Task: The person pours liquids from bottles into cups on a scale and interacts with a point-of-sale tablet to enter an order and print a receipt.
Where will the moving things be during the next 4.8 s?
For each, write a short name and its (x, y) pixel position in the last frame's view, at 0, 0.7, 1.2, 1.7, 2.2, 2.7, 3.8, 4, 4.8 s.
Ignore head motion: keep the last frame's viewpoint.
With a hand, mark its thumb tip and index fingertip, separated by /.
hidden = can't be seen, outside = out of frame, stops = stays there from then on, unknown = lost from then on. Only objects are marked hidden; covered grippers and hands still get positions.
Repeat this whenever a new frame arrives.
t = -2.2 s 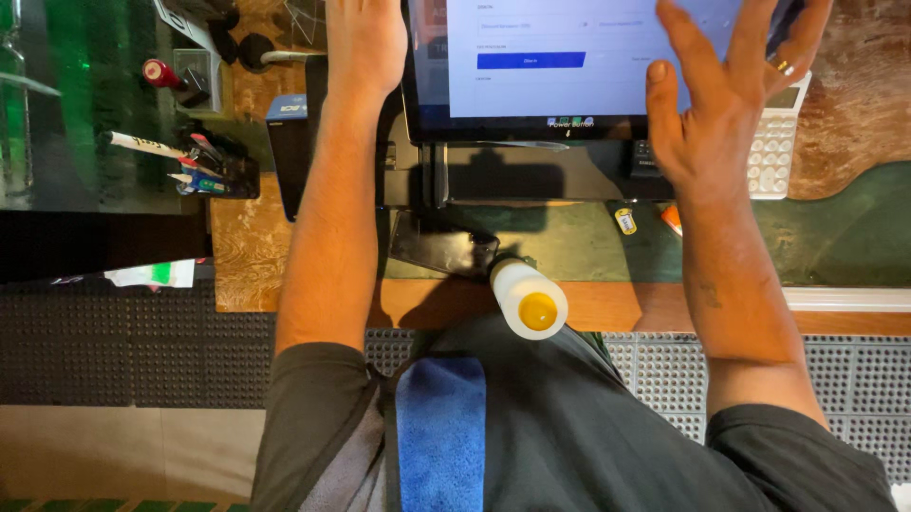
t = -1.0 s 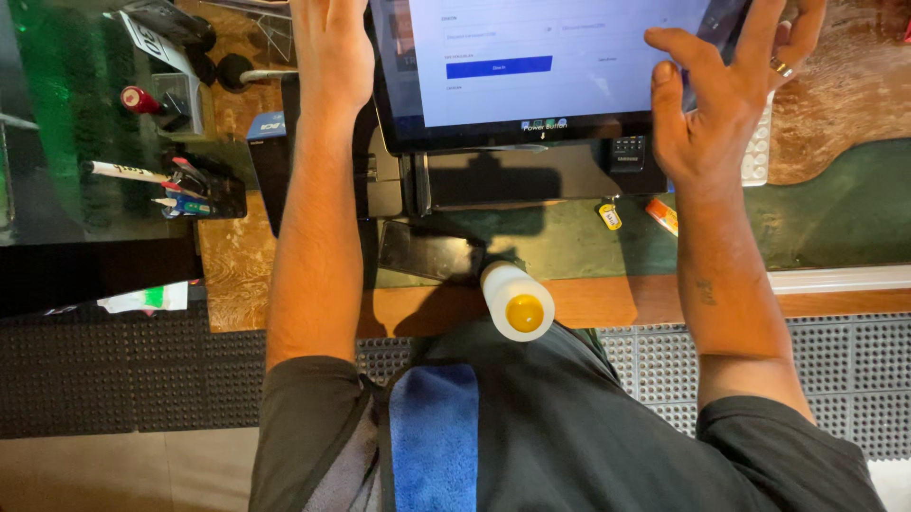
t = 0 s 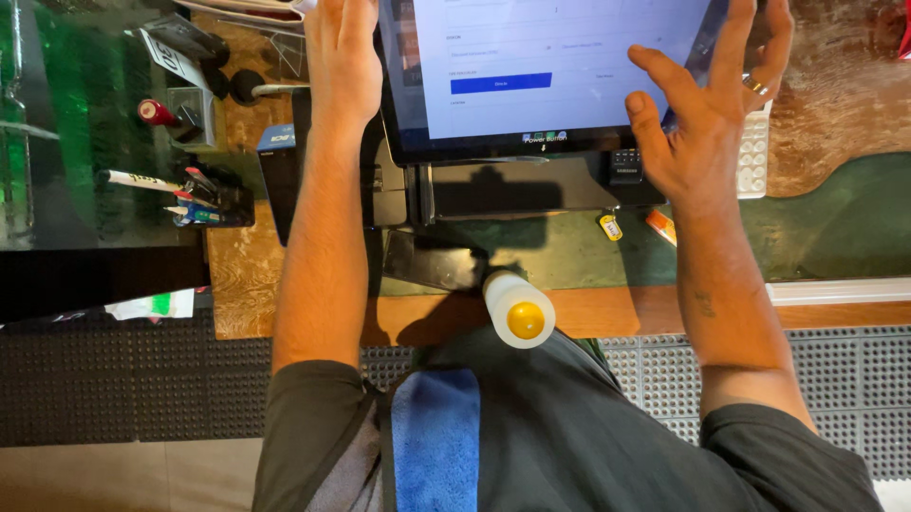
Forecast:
left hand: (366, 1)/outside (373, 86)/(336, 12) (340, 138)/(366, 102) (343, 135)/(371, 108) (347, 135)/(374, 113) (348, 134)/(377, 111) (358, 133)/(380, 111) (359, 130)/(382, 113) (368, 122)/(398, 120)
right hand: (631, 99)/(636, 59) (615, 249)/(609, 241) (579, 266)/(575, 264) (574, 259)/(570, 259) (573, 260)/(570, 258) (573, 260)/(570, 258) (568, 259)/(568, 258) (569, 255)/(566, 253) (571, 242)/(568, 238)

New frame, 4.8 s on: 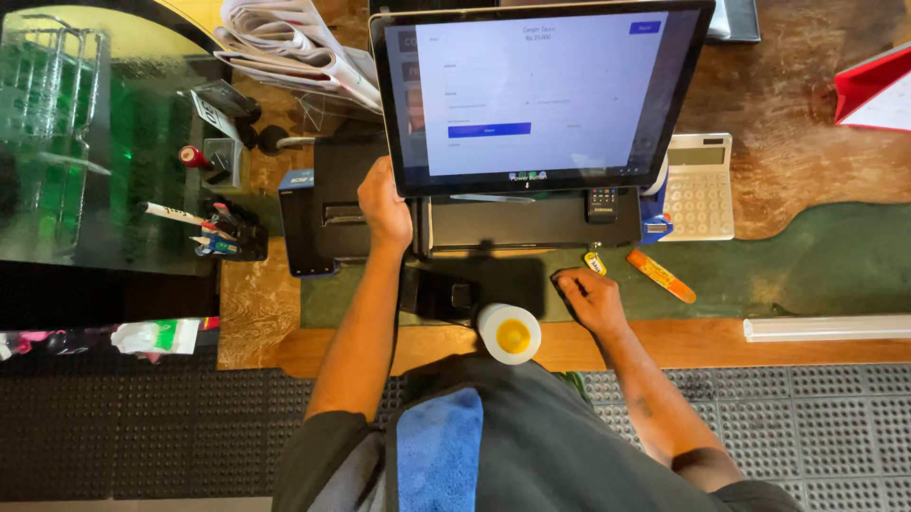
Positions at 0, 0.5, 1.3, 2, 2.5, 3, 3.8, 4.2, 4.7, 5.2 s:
left hand: (380, 164)/(406, 164) (381, 164)/(410, 167) (383, 164)/(409, 168) (382, 163)/(409, 163) (372, 164)/(399, 157) (362, 169)/(387, 159) stops
right hand: (560, 274)/(557, 271) (534, 230)/(534, 189) (576, 136)/(593, 90) unknown

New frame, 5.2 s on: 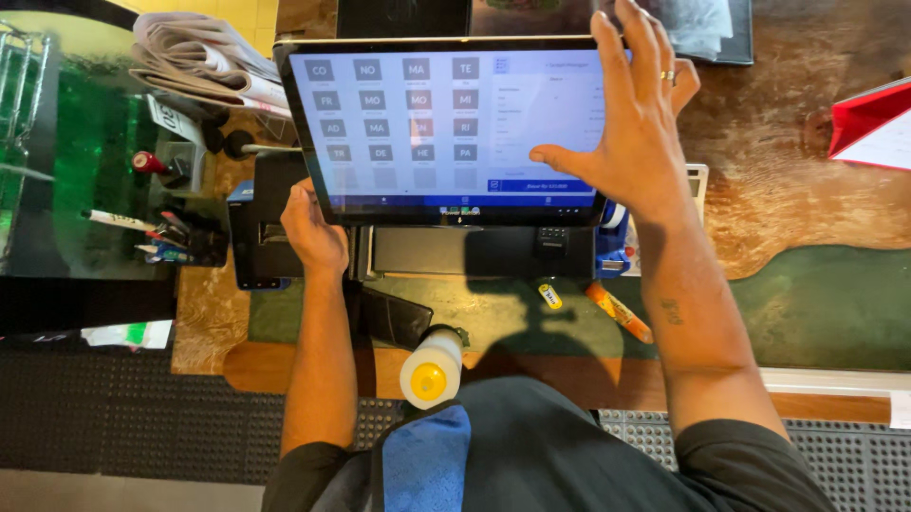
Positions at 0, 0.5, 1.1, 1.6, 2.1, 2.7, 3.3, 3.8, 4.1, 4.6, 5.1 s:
right hand: (537, 158)/(603, 27) (534, 161)/(598, 22) (536, 160)/(602, 27) (521, 178)/(606, 15) (520, 178)/(605, 17) (523, 176)/(604, 18) (527, 182)/(597, 27) (526, 176)/(594, 26) (528, 156)/(597, 31) (557, 130)/(581, 76) (468, 197)/(461, 156)

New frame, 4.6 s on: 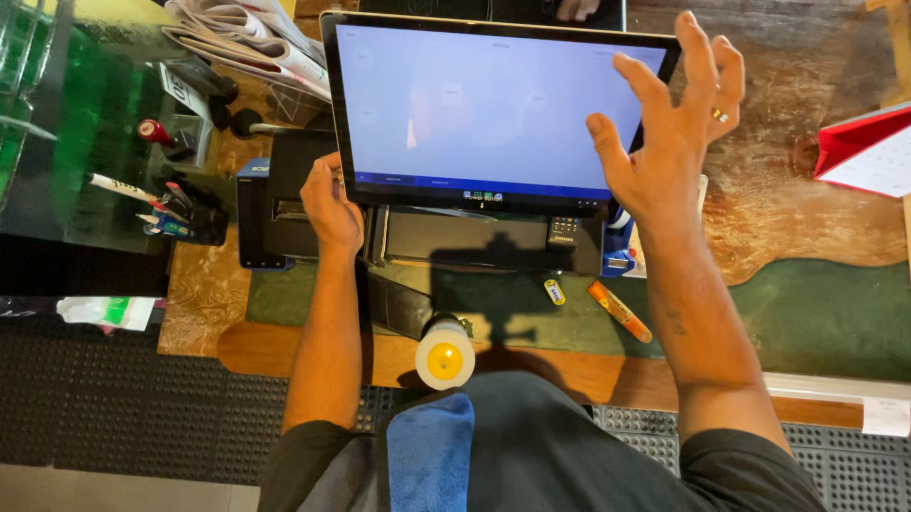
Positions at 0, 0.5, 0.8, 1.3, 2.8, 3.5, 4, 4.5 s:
left hand: (315, 164)/(346, 154) (322, 164)/(349, 153) (339, 177)/(360, 160) (369, 178)/(367, 160) (358, 182)/(361, 155) (357, 183)/(361, 157) (369, 183)/(362, 158) (361, 179)/(359, 151)
right hand: (593, 119)/(620, 69) (499, 180)/(499, 138) (501, 182)/(503, 150) (466, 214)/(465, 178) (535, 211)/(530, 200) (576, 218)/(574, 205) (561, 213)/(558, 200) (525, 210)/(520, 197)

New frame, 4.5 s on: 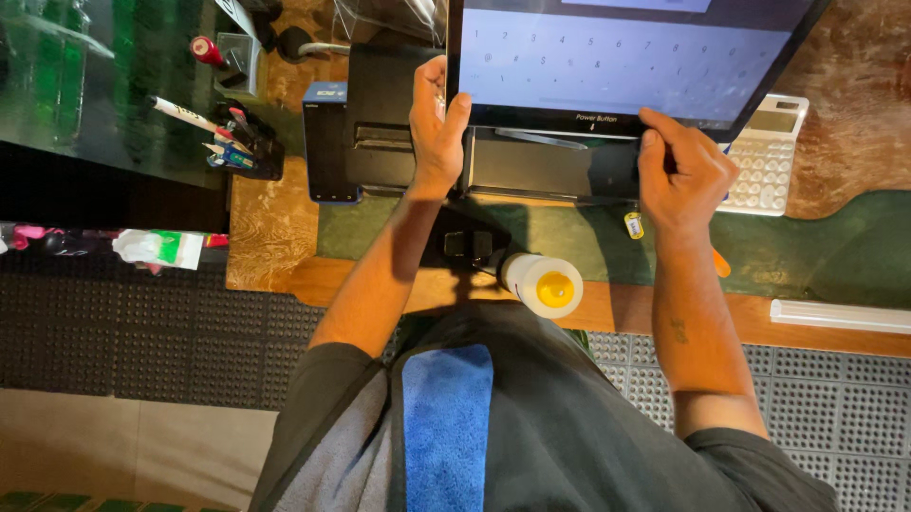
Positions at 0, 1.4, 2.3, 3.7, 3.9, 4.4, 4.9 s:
left hand: (467, 96)/(457, 65) (473, 78)/(445, 26) (470, 80)/(441, 29) (471, 79)/(442, 29) (469, 79)/(441, 28) (469, 80)/(442, 29) (472, 72)/(445, 22)
right hand: (654, 128)/(651, 113) (509, 102)/(506, 37) (704, 137)/(712, 111) (668, 112)/(660, 93) (635, 127)/(632, 103) (656, 120)/(654, 95) (662, 108)/(663, 79)

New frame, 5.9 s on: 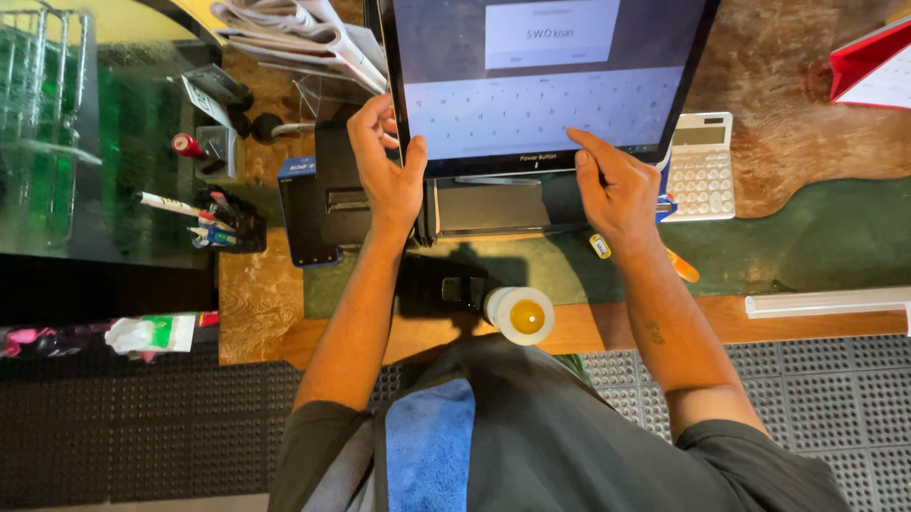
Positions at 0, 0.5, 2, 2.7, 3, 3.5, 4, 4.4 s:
left hand: (423, 139)/(390, 101) (422, 143)/(391, 99) (423, 158)/(389, 103) (425, 157)/(387, 102) (421, 168)/(388, 108) (401, 186)/(390, 143) (335, 208)/(331, 170) (342, 193)/(308, 151)
right hand: (582, 152)/(574, 130) (581, 149)/(573, 127) (570, 99)/(593, 47) (641, 145)/(646, 119) (639, 184)/(641, 167) (551, 266)/(539, 253) (530, 262)/(526, 255) (527, 261)/(523, 255)

